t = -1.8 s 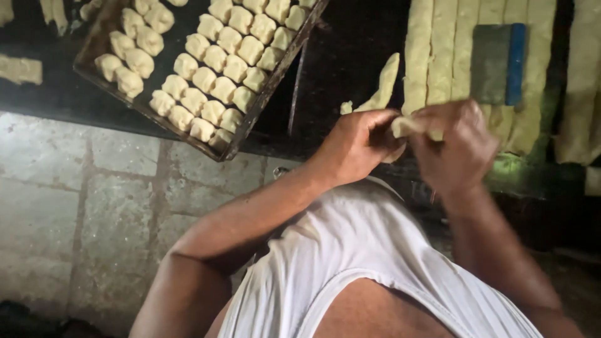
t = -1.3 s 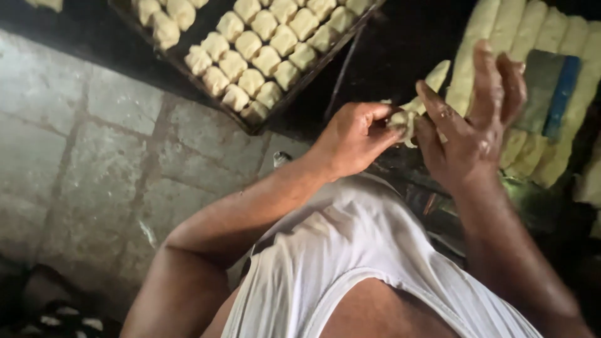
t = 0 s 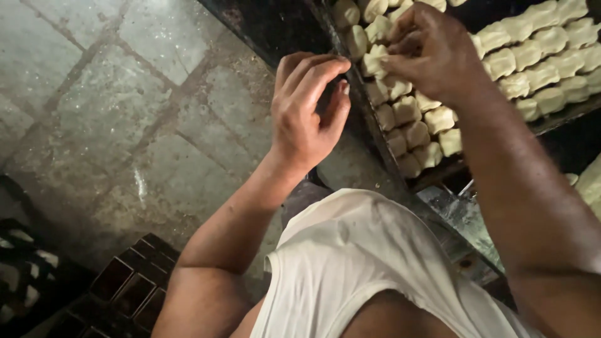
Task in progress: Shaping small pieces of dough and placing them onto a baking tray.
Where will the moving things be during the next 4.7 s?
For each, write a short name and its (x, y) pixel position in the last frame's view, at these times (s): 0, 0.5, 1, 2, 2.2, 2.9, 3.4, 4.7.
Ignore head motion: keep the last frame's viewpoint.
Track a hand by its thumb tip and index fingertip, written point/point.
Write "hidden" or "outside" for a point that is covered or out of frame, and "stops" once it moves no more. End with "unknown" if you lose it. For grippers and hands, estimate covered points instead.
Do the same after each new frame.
small dough piece: (376, 62) (374, 77) stops
small dough piece: hidden hidden (588, 312) (543, 252) (549, 249) (526, 211) (500, 164) hidden
left hand: (340, 81)/(345, 63) (383, 91)/(372, 66) (477, 121)/(476, 117) (535, 241)/(534, 236) (548, 255)/(542, 245) (513, 215)/(517, 199) (461, 164)/(472, 113) (385, 128)/(414, 102)
right hand: (382, 59)/(397, 37) (510, 104)/(509, 85) (595, 321)/(597, 309) (523, 263)/(544, 261) (547, 237)/(551, 238) (515, 230)/(530, 231) (510, 161)/(513, 149) outside/(595, 262)

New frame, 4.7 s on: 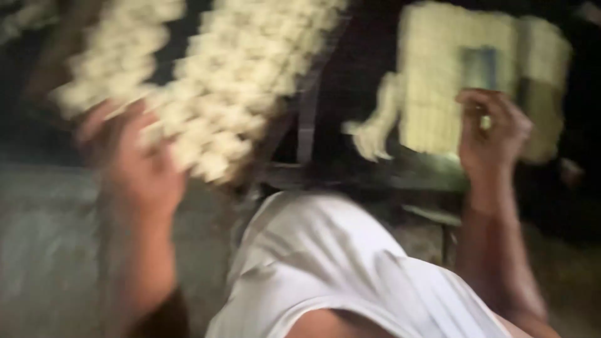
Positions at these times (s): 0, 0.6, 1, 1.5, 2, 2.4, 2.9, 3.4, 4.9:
small dough piece: (570, 173) (544, 171) (344, 153) (296, 123) (341, 115) (333, 119) (368, 138) (384, 158) (296, 131)
tapered dough scrap: (378, 120) (378, 120) (378, 120) (337, 119) (345, 91) (344, 105) (349, 117) stops
left hand: (163, 142)/(149, 109) (343, 149)/(352, 133) (343, 156)/(345, 144) (308, 113)/(299, 93) (349, 113)/(346, 101) (342, 114)/(343, 106) (364, 141)/(368, 132) (362, 145)/(368, 142) (306, 121)/(309, 109)
right hand: (485, 109)/(471, 106) (577, 190)/(585, 185) (362, 149)/(356, 143) (345, 157)/(337, 140) (344, 161)/(342, 146) (402, 160)/(396, 148) (372, 132)/(383, 128) (387, 134)/(388, 136) (320, 154)/(317, 149)

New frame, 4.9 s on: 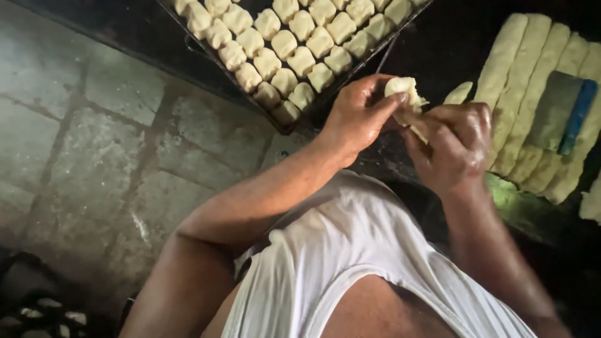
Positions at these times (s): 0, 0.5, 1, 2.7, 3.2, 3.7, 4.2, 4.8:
small dough piece: (402, 92) (373, 93) outside stops
long dough strip: (588, 136) hidden hidden outside (566, 226) (592, 221) (550, 216) (562, 205)
left hand: (401, 96)/(405, 88) (367, 86)/(354, 47) (218, 31)/(199, 7) (465, 209)/(499, 190) (477, 210)/(469, 204) (470, 193)/(458, 192) (452, 190)/(449, 181) (448, 187)/(448, 178)
right hand: (406, 127)/(413, 116) (389, 85)/(392, 70) outside unknown

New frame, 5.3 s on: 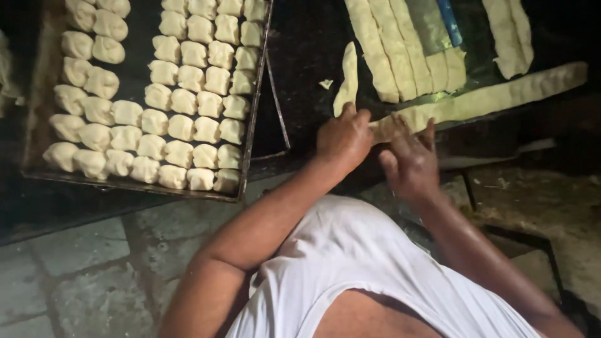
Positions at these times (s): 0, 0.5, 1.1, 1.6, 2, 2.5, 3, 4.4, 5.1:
blue-handled dough scraper: (436, 17) (436, 17) (421, 96) (427, 131) (453, 111) (539, 102) (590, 86) (422, 41) (422, 41)
small dough piece: hidden hidden hidden (353, 137) (353, 137) (353, 137) (353, 137) (355, 138) (350, 120)
left hand: (369, 131)/(362, 123) (337, 129)/(336, 121) (348, 131)/(340, 119) (344, 127)/(338, 115) (338, 130)/(336, 122) (344, 147)/(348, 118) (341, 145)/(343, 114) (356, 143)/(325, 101) (341, 131)/(342, 127)
right hand: (378, 154)/(382, 129) (399, 89)/(400, 78) (432, 68)/(441, 49) (416, 100)/(429, 73) (455, 80)/(472, 64) (513, 84)/(519, 78) (548, 83)/(562, 87) (358, 124)/(348, 120) (357, 110)/(349, 101)

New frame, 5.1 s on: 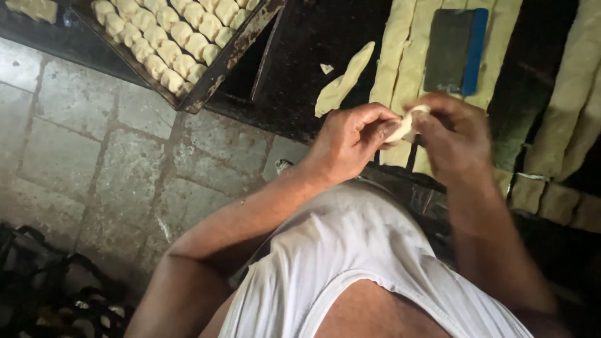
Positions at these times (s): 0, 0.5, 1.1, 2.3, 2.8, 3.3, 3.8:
small dough piece: (405, 125) (383, 114) (336, 112) hidden outside stops
small dough piece: (395, 154) (395, 154) (395, 154) (395, 154) (422, 171) (399, 138) (417, 132)
left hand: (393, 128)/(395, 126) (381, 130)/(393, 115) (333, 116)/(331, 91) (265, 40)/(267, 42) (393, 173)/(395, 148) (398, 127)/(409, 131) (407, 145)/(398, 134)
right hand: (414, 121)/(411, 110) (386, 136)/(394, 120) (340, 117)/(334, 96) (539, 126)/(536, 125) (430, 175)/(440, 171) (395, 163)/(413, 144) (423, 140)/(426, 123)

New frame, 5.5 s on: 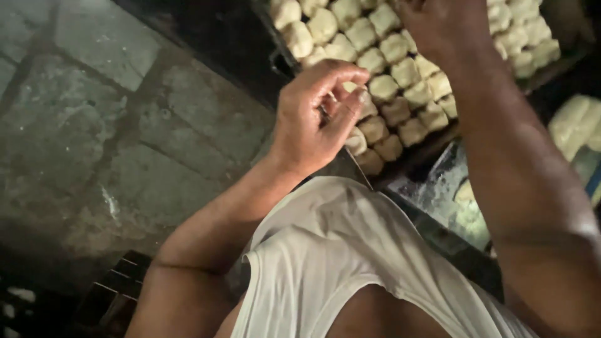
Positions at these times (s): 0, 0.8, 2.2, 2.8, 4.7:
small dough piece: hidden (471, 219) (485, 173) (493, 178) hidden
left hand: (359, 90)/(362, 74) (458, 215)/(461, 188) (455, 153)/(457, 145) (458, 175)/(467, 164) (409, 102)/(405, 98)
right hand: (427, 9)/(434, 15) (462, 219)/(469, 219) (436, 180)/(451, 173) (483, 166)/(489, 173) (586, 79)/(578, 76)

